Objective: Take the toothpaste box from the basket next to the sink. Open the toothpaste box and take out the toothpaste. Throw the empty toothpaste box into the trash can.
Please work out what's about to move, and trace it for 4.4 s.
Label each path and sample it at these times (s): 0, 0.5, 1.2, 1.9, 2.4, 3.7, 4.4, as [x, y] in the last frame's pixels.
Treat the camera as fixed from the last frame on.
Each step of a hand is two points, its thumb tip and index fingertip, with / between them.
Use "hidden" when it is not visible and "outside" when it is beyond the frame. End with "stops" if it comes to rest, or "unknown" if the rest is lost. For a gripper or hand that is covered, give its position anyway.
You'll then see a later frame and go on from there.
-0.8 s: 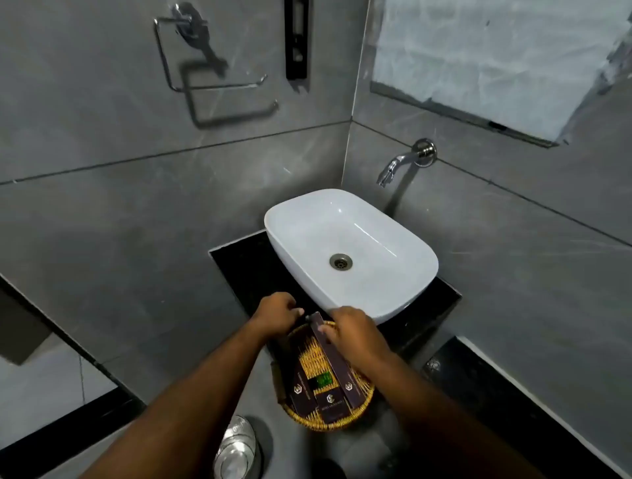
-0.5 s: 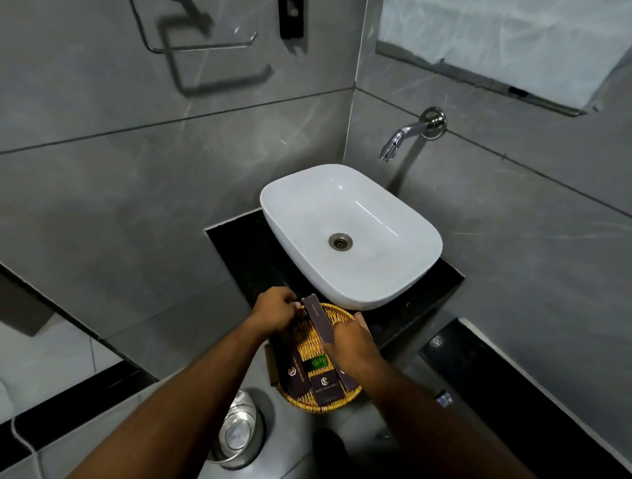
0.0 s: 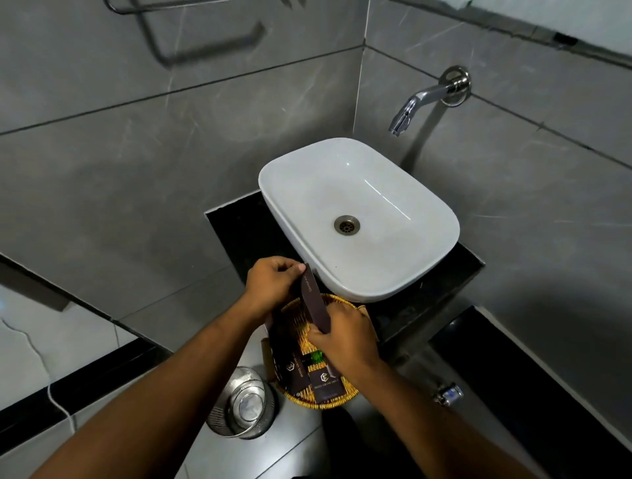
long brown toothpaste box: [321, 316] [316, 301] [311, 306] [297, 305] [288, 265] [204, 290] [213, 345]
white toothbrush: hidden hidden hidden hidden hidden [345, 330] [346, 359]
left hand: [302, 265]/[305, 271] [293, 260]/[293, 265] [304, 265]/[309, 265] [305, 274]/[312, 273] [283, 261]/[292, 252] [195, 303]/[212, 284] [216, 359]/[220, 338]
right hand: [310, 322]/[325, 318] [313, 320]/[327, 309] [300, 238]/[306, 248] [320, 235]/[321, 242] [336, 255]/[323, 261] [355, 265]/[366, 274] [321, 315]/[307, 300]

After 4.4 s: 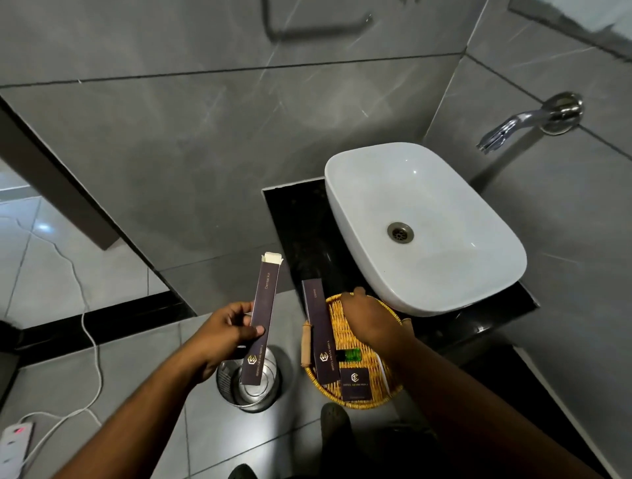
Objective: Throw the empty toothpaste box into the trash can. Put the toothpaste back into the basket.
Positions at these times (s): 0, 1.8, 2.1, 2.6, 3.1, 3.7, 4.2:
long brown toothpaste box: [262, 319] [251, 375] hidden hidden hidden hidden hidden
small red and blue toothpaste tube: hidden [373, 327] [375, 331] [380, 340] [385, 349] [386, 343] [383, 301]
white toothbrush: [381, 365] [371, 342] [368, 341] [369, 341] [373, 348] [371, 356] [365, 299]
left hand: [260, 333]/[266, 314] [248, 378]/[240, 373] [246, 352]/[246, 352] [317, 305]/[320, 306] [369, 329]/[371, 330] [372, 327]/[373, 329] [374, 259]/[367, 255]
right hand: [364, 316]/[351, 298] [357, 319]/[364, 309] [365, 339]/[370, 343] [370, 336]/[373, 338] [391, 362]/[388, 371] [386, 344]/[386, 353] [395, 288]/[393, 295]

